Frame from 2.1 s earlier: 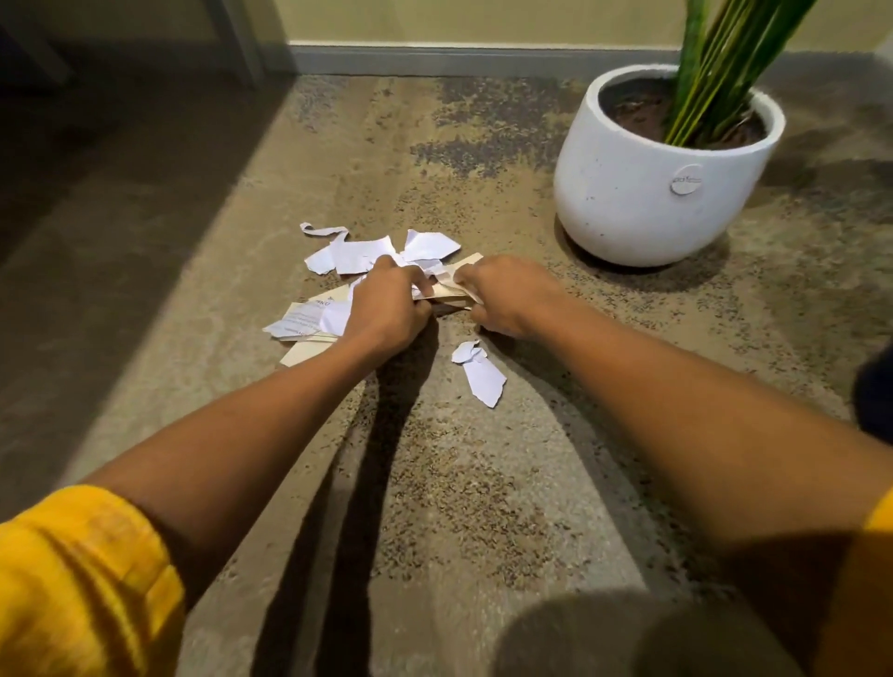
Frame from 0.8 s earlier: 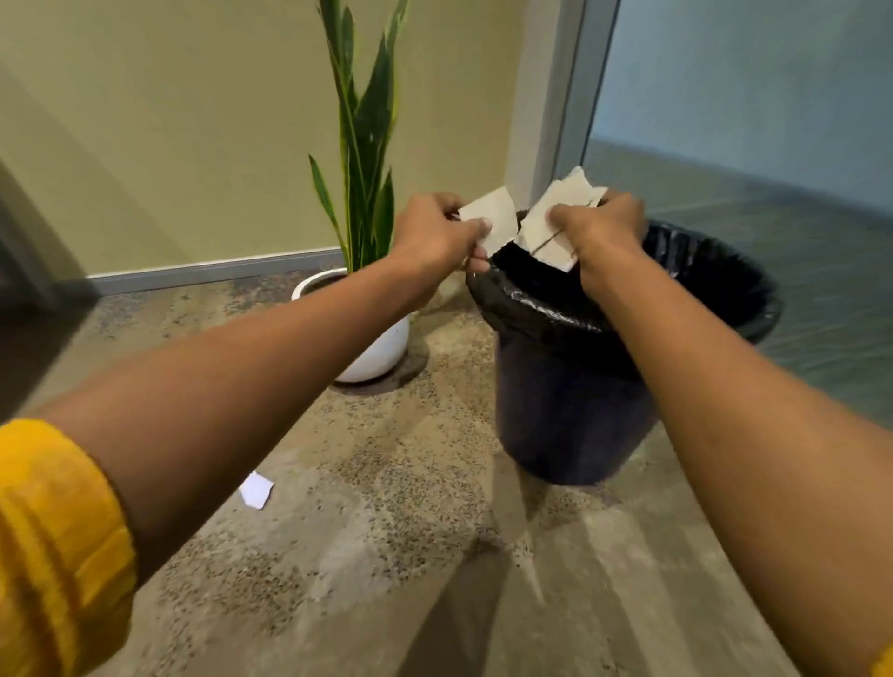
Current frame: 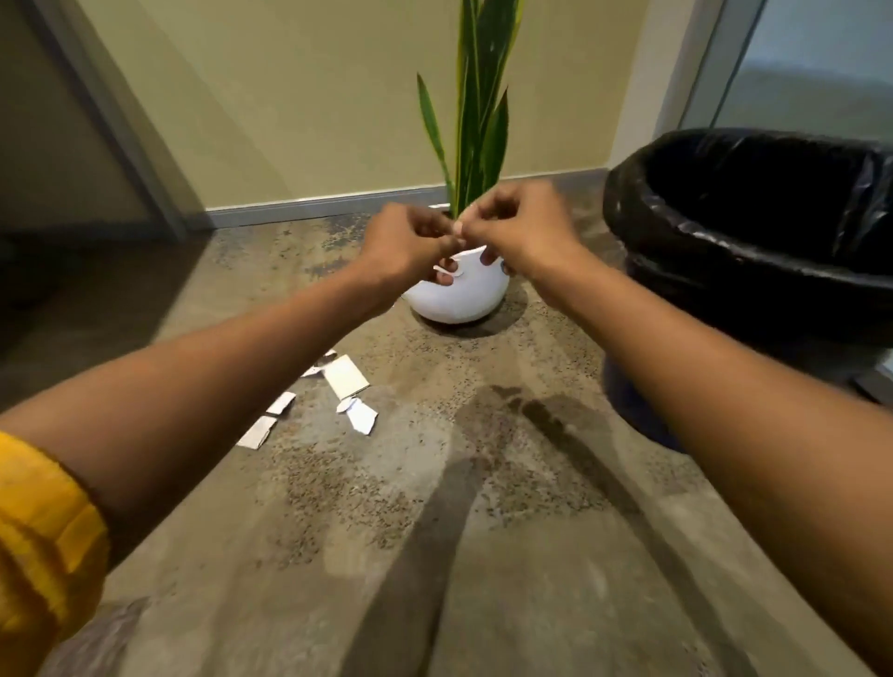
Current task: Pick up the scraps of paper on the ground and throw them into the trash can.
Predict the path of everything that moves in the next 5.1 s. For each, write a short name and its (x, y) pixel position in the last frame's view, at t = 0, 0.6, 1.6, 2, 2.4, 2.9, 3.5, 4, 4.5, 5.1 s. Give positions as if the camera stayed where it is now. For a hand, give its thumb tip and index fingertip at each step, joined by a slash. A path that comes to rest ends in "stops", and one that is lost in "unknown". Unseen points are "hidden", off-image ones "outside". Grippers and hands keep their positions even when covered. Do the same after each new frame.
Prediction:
bunch of white and beige scraps: (265, 422) (258, 410) (287, 372) (295, 350) (414, 253) (653, 149) hidden hidden hidden hidden
folded beige paper scrap: (345, 375) (329, 377) (332, 415) (357, 398) (451, 248) (762, 117) hidden hidden hidden hidden
crumpled white paper scrap: (360, 416) (360, 416) (360, 416) (360, 416) (360, 416) (360, 416) (360, 416) (360, 416) (471, 391) (355, 393)
left hand: (461, 243)/(462, 241) (254, 445)/(246, 376) (268, 377)/(274, 369) (279, 352)/(287, 342) (405, 270)/(400, 267) (657, 137)/(652, 138) (656, 163)/(688, 143) (424, 315)/(439, 307) (334, 403)/(339, 398) (290, 428)/(286, 404)
right hand: (460, 223)/(462, 225) (343, 427)/(325, 373) (348, 430)/(334, 412) (366, 406)/(359, 395) (454, 278)/(442, 261) (721, 180)/(719, 151) (718, 132)/(710, 121) (480, 342)/(473, 335) (468, 399)/(465, 375) (334, 389)/(338, 379)

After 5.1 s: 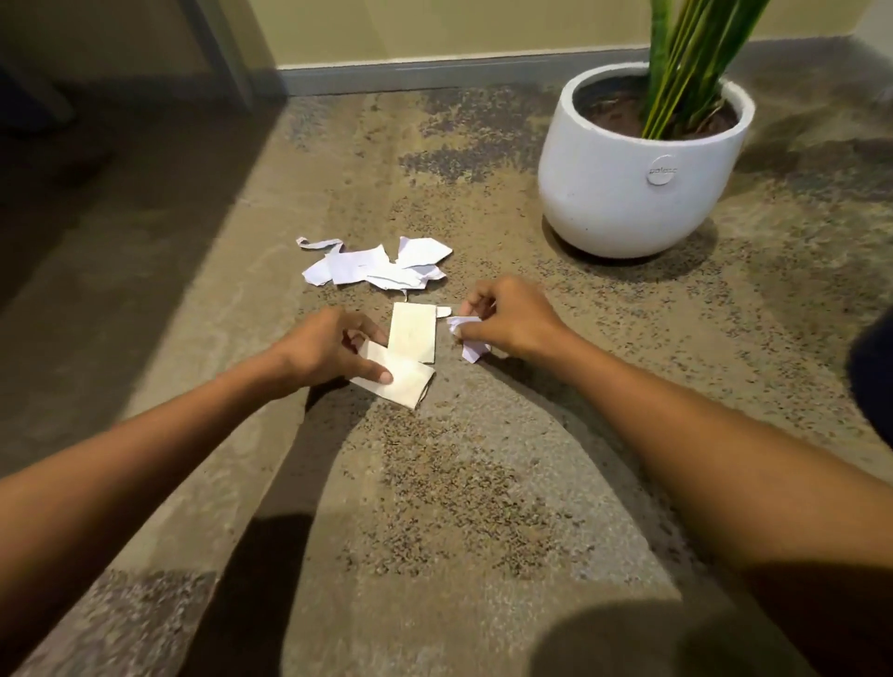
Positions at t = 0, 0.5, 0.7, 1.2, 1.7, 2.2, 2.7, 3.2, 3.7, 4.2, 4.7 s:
crumpled white paper scrap: (467, 336) (404, 315) (418, 318) (478, 338) outside outside hidden hidden hidden hidden hidden
flat beige paper pieces: (398, 368) (376, 303) (388, 302) (417, 312) (656, 88) outside hidden hidden hidden hidden hidden
torn white paper with thin strip: (345, 265) (345, 265) (345, 265) (345, 265) (345, 265) (345, 265) (345, 265) (345, 265) (345, 265) (362, 260) (357, 268)
tiny white paper scrap: hidden hidden hidden (471, 384) (471, 384) (471, 384) (471, 384) (471, 384) (466, 379) (466, 331) (446, 305)
left hand: (390, 377)/(383, 342) (388, 264)/(363, 253) (417, 288)/(394, 275) (423, 302)/(409, 282) (655, 78)/(640, 54) outside outside (698, 104)/(720, 98) (299, 274)/(301, 244) (371, 275)/(347, 234) (342, 287)/(343, 263)
right hand: (448, 332)/(454, 318) (391, 338)/(414, 287) (409, 338)/(433, 299) (478, 352)/(479, 333) (828, 69)/(813, 56) outside outside (729, 232)/(699, 237) (452, 399)/(450, 365) (437, 322)/(426, 302) (414, 311)/(391, 254)

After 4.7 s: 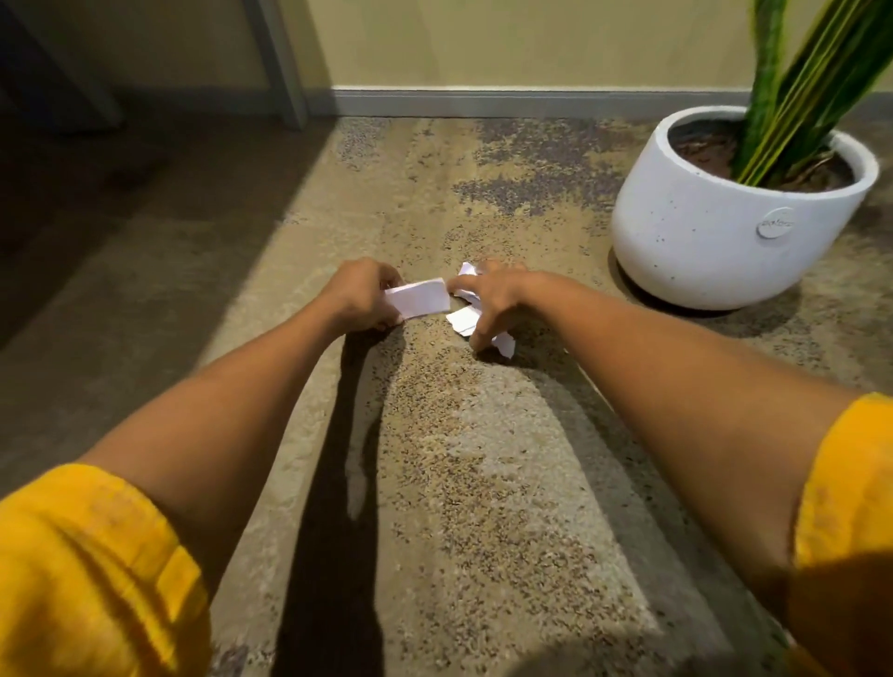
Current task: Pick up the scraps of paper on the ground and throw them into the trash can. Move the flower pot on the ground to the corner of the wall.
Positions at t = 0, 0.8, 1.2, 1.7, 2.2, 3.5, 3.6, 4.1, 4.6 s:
torn white paper with thin strip: (416, 299) (404, 276) (423, 299) (426, 293) (545, 148) hidden hidden hidden hidden
bunch of white paper scraps: (467, 303) (541, 307) (505, 369) (531, 365) (747, 231) hidden hidden hidden hidden
tiny white paper scrap: (504, 343) (523, 371) hidden hidden hidden hidden hidden hidden hidden
left hand: (397, 317)/(398, 292) (403, 297)/(395, 291) (422, 324)/(399, 323) (418, 316)/(393, 310) (543, 197)/(525, 202) unknown
right hand: (470, 349)/(446, 284) (539, 327)/(542, 311) (505, 388)/(520, 347) (540, 369)/(544, 335) (733, 252)/(749, 220) unknown

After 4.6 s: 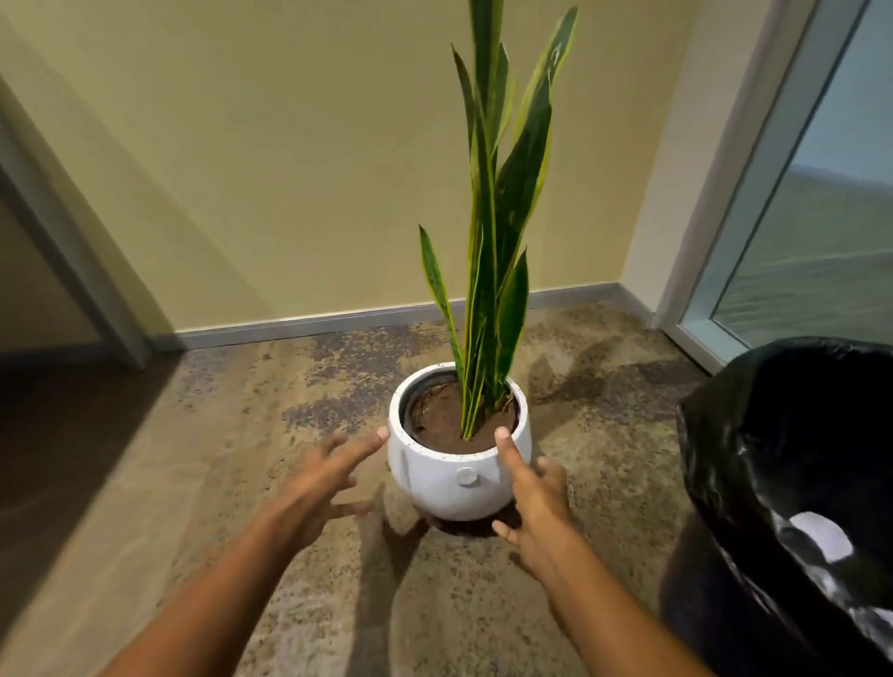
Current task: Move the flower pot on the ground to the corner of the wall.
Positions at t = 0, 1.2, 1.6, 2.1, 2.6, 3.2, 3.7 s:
white pot with snake plant: (459, 433) (423, 435) (445, 211) (553, 210) (596, 258) (606, 289) (609, 289)
left hand: (390, 431)/(367, 437) (341, 434)/(353, 447) (357, 122)/(371, 176) (519, 162)/(512, 177) (566, 242)/(566, 239) (580, 275)/(571, 275) (584, 272)/(586, 276)
right hand: (499, 427)/(526, 456) (491, 447)/(509, 408) (507, 167)/(545, 197) (600, 183)/(609, 209) (628, 250)/(643, 243) (627, 289)/(642, 283) (631, 292)/(647, 301)

